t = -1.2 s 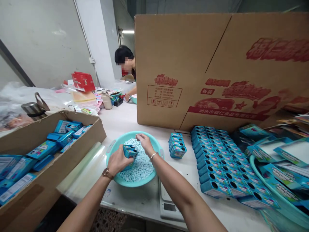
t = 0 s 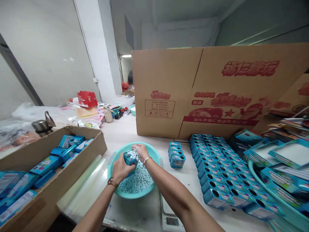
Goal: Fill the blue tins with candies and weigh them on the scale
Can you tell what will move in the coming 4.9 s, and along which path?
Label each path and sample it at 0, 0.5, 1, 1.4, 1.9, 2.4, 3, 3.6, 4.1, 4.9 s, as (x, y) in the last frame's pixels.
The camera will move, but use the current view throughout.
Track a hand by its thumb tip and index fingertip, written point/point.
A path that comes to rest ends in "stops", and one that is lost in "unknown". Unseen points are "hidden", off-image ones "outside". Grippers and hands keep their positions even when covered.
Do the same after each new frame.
blue candy tin: (131, 155) (133, 154) (130, 159) (131, 155) (132, 161) (125, 166) (132, 160) (130, 158) (130, 161) (135, 167)
blue candy tin: (129, 160) (132, 159) (131, 165) (132, 163) (132, 168) (124, 173) (132, 166) (130, 166) (130, 167) (135, 176)
left hand: (133, 164)/(128, 155) (134, 166)/(130, 155) (134, 168)/(128, 156) (136, 166)/(129, 153) (135, 173)/(131, 157) (127, 178)/(124, 160) (134, 171)/(129, 157) (133, 170)/(129, 156) (132, 171)/(130, 156) (139, 180)/(132, 160)
right hand: (131, 146)/(132, 149) (134, 146)/(134, 149) (138, 142)/(134, 146) (140, 140)/(133, 145) (141, 146)/(136, 148) (136, 181)/(136, 176) (139, 144)/(140, 145) (141, 146)/(138, 148) (131, 154)/(131, 152) (157, 151)/(147, 148)

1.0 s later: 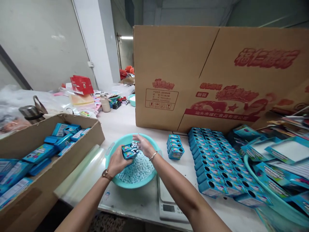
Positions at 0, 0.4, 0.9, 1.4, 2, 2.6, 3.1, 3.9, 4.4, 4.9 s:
blue candy tin: (128, 148) (129, 145) (130, 150) (123, 155) (130, 149) (128, 148) (128, 150) (133, 157) (168, 175) (171, 179)
blue candy tin: (129, 155) (130, 153) (131, 158) (122, 162) (130, 155) (128, 156) (128, 157) (134, 166) (170, 186) (166, 189)
left hand: (132, 158)/(127, 146) (135, 156)/(128, 144) (134, 162)/(129, 147) (126, 167)/(122, 150) (132, 161)/(127, 147) (132, 160)/(128, 146) (130, 161)/(129, 146) (138, 171)/(131, 150) (174, 193)/(170, 169) (172, 196)/(167, 172)
right hand: (137, 133)/(132, 136) (139, 130)/(131, 136) (140, 137)/(134, 138) (134, 170)/(134, 165) (138, 135)/(139, 136) (140, 137)/(137, 138) (129, 145)/(130, 143) (157, 143)/(147, 139) (194, 162)/(181, 160) (199, 165)/(187, 162)

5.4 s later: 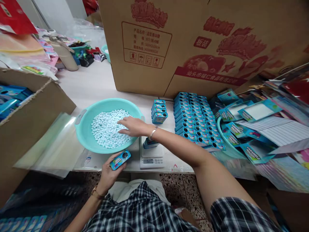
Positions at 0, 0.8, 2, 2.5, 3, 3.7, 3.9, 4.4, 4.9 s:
blue candy tin: (150, 144) (150, 144) (172, 140) (156, 125) (173, 138) (156, 141) (156, 141) (156, 141) (160, 139)
blue candy tin: (120, 160) (127, 157) stops
handful of pale blue candies: hidden (111, 119) hidden hidden hidden (182, 142) (186, 141) (178, 135) (171, 132)
left hand: (126, 163)/(123, 154) (112, 173)/(107, 161) (172, 137)/(180, 136) (180, 137)/(178, 138) (169, 136)/(178, 134) (151, 145)/(152, 128) (139, 145)/(133, 127) (147, 149)/(144, 132) (162, 143)/(162, 136)
right hand: (119, 132)/(118, 126) (102, 110)/(104, 118) (180, 129)/(172, 129) unknown

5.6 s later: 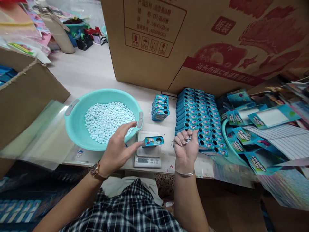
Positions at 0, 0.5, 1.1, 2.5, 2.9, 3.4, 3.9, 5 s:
blue candy tin: (153, 141) (153, 141) (152, 143) (165, 122) (165, 115) (160, 106) (157, 110) (157, 110)
blue candy tin: (120, 155) (120, 155) (120, 155) (120, 155) (120, 155) (120, 155) hidden (147, 144)
handful of pale blue candies: (187, 139) (184, 139) (171, 140) hidden hidden hidden (177, 151) (176, 147)
left hand: (143, 141)/(139, 124) (136, 147)/(134, 132) (147, 149)/(147, 135) (159, 126)/(162, 123) (164, 117)/(167, 112) (165, 109)/(165, 104) (133, 145)/(135, 127) (143, 149)/(142, 130)
right hand: (199, 127)/(191, 135) (195, 127)/(185, 135) (171, 129)/(166, 133) (180, 143)/(175, 139) (179, 144)/(173, 141) (179, 143)/(174, 140) (177, 141)/(177, 140) (178, 139)/(178, 139)

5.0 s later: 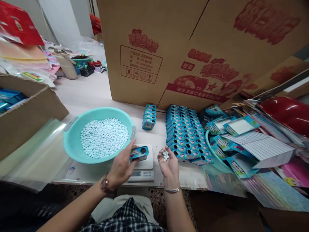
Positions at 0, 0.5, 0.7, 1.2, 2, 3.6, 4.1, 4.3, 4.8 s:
blue candy tin: (139, 153) (144, 150) (144, 150) (144, 150) (148, 151) hidden (146, 129) stops
blue candy tin: hidden hidden hidden hidden hidden outside outside outside (8, 174)
blue candy tin: hidden hidden hidden hidden hidden outside outside outside (60, 150)
handful of pale blue candies: (166, 156) (169, 151) (167, 149) (164, 144) hidden hidden hidden hidden hidden
left hand: (136, 158)/(134, 140) (133, 159)/(120, 135) (118, 159)/(112, 143) (135, 160)/(136, 145) (147, 154)/(150, 147) outside outside unknown
right hand: (167, 149)/(168, 148) (170, 143)/(170, 144) (168, 140)/(168, 141) (165, 136)/(165, 136) (164, 136)/(161, 136) unknown

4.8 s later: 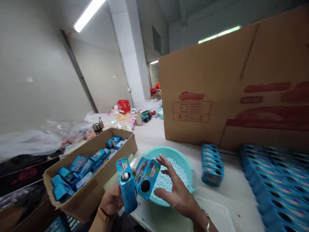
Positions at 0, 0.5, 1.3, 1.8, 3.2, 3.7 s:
blue candy tin: (127, 184) (173, 202) (137, 171) (142, 168) (156, 161) (157, 158)
blue candy tin: (147, 177) (175, 179) (143, 165) (147, 164) (158, 157) (158, 154)
left hand: (121, 189)/(132, 172) (163, 207)/(159, 177) (137, 166)/(136, 162) (147, 165)/(140, 159) (160, 166)/(155, 152) (159, 164)/(157, 151)
right hand: (157, 188)/(161, 157) (174, 222)/(189, 178) (151, 158)/(152, 159) (157, 193)/(156, 187) (162, 146)/(162, 148) (161, 145)/(162, 148)

